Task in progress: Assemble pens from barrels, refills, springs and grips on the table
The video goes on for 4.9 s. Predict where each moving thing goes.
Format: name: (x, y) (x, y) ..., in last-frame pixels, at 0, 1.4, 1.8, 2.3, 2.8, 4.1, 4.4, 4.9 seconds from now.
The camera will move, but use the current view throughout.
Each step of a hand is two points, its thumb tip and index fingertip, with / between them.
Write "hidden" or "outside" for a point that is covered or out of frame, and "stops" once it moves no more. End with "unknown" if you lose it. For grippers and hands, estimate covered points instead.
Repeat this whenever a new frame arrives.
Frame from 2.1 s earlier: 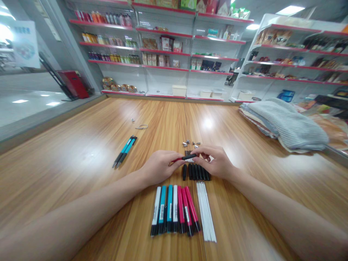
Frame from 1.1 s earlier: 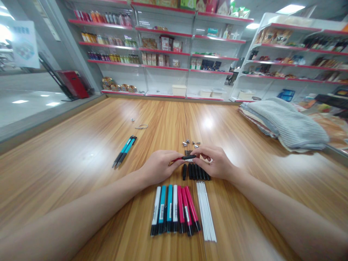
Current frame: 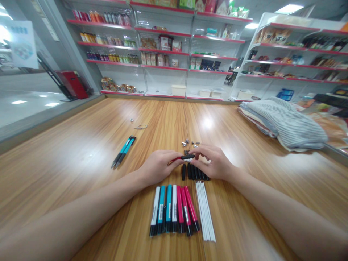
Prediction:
pink pen with black grip: (177, 159) (177, 160) (177, 160) (177, 160) (177, 160) (181, 157) (189, 143) (184, 153)
left hand: (183, 161)/(184, 161) (182, 163)/(180, 159) (182, 163)/(180, 160) (182, 164)/(180, 161) (183, 164)/(180, 160) (182, 160)/(180, 163) (178, 151)/(176, 142) (180, 156)/(183, 155)
right hand: (193, 161)/(191, 156) (194, 162)/(192, 157) (194, 162)/(192, 160) (194, 163)/(191, 158) (193, 163)/(188, 156) (197, 158)/(201, 161) (209, 143)/(207, 155) (198, 155)/(198, 154)

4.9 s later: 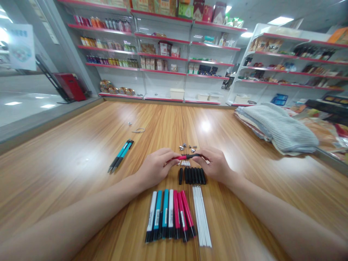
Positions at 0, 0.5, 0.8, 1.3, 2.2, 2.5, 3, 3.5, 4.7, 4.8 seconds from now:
pink pen with black grip: (181, 157) (172, 152) (173, 155) stops
left hand: (178, 160)/(181, 159) (170, 154)/(174, 156) (171, 156)/(174, 158) (171, 158)/(175, 159) stops
right hand: (194, 159)/(195, 158) (200, 152)/(195, 148) (198, 154)/(193, 150) (200, 154)/(198, 154) (199, 156)/(199, 156) (200, 155)/(202, 157) (200, 149)/(198, 151) (197, 154)/(192, 151) (195, 158)/(193, 158) (195, 159)/(193, 158)

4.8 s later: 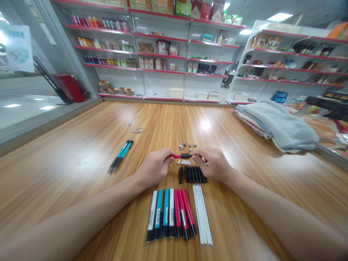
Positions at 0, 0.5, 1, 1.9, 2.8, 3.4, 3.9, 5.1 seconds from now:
pink pen with black grip: (175, 156) (175, 156) (176, 157) (175, 161) (175, 161) (179, 160) (182, 155) (181, 158)
left hand: (172, 159)/(176, 160) (173, 158)/(175, 161) (175, 159)/(178, 160) (176, 161)/(178, 163) (178, 163)/(179, 163) (176, 159)/(174, 167) (169, 150)/(169, 164) (174, 158)/(168, 169)
right hand: (195, 158)/(193, 157) (195, 158)/(195, 160) (195, 158)/(202, 165) (195, 163)/(202, 169) (194, 165)/(201, 170) (198, 159)/(204, 165) (202, 156)/(208, 164) (201, 157)/(208, 164)

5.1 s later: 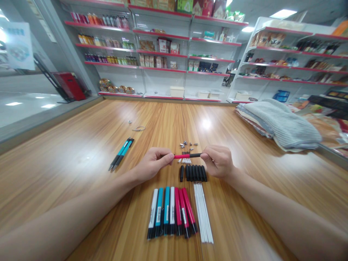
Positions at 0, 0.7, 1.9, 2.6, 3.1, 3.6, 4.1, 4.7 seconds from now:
pink pen with black grip: (182, 156) (181, 157) (180, 155) (180, 148) (116, 125) (109, 150) (112, 151) (116, 152)
silver cone pen tip: hidden hidden hidden hidden (109, 143) (98, 167) (102, 167) (106, 168)
left hand: (175, 156)/(168, 167) (171, 151)/(172, 168) (173, 153)/(166, 165) (171, 148)/(172, 149) (128, 117)/(129, 116) (120, 146)/(119, 141) (120, 150)/(125, 139) (121, 149)/(128, 139)
right hand: (202, 155)/(209, 163) (201, 156)/(206, 163) (199, 157)/(205, 162) (200, 154)/(204, 160) (203, 152)/(201, 157) (201, 152)/(203, 160) (199, 153)/(208, 162) (199, 153)/(208, 162)

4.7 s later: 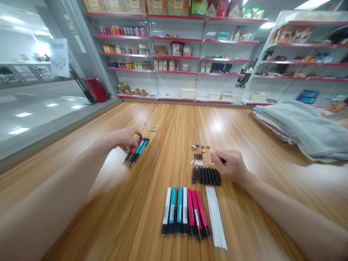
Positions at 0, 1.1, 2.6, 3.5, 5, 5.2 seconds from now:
left hand: (137, 148)/(143, 138) (148, 146)/(142, 140) stops

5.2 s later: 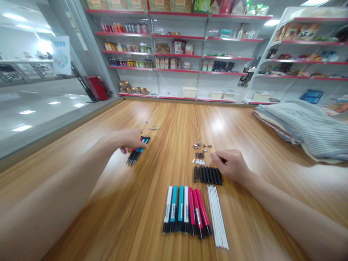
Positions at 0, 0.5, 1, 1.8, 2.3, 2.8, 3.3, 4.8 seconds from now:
pink pen barrel with black end: (203, 211) (203, 211) (203, 211) (203, 211) (203, 211) (203, 211) (202, 217) (206, 202)
left hand: (149, 146)/(141, 136) (148, 146)/(142, 136) (150, 146)/(145, 136) (184, 163)/(195, 145) (186, 174)/(195, 148) (182, 175)/(190, 159) (200, 225)/(208, 226) (202, 198)/(212, 208)
right hand: (213, 156)/(222, 166) (213, 156)/(220, 166) (212, 157)/(220, 166) (215, 148)/(215, 150) (212, 156)/(210, 156) (212, 154)/(210, 156) (212, 155)/(210, 156) (214, 154)/(212, 154)

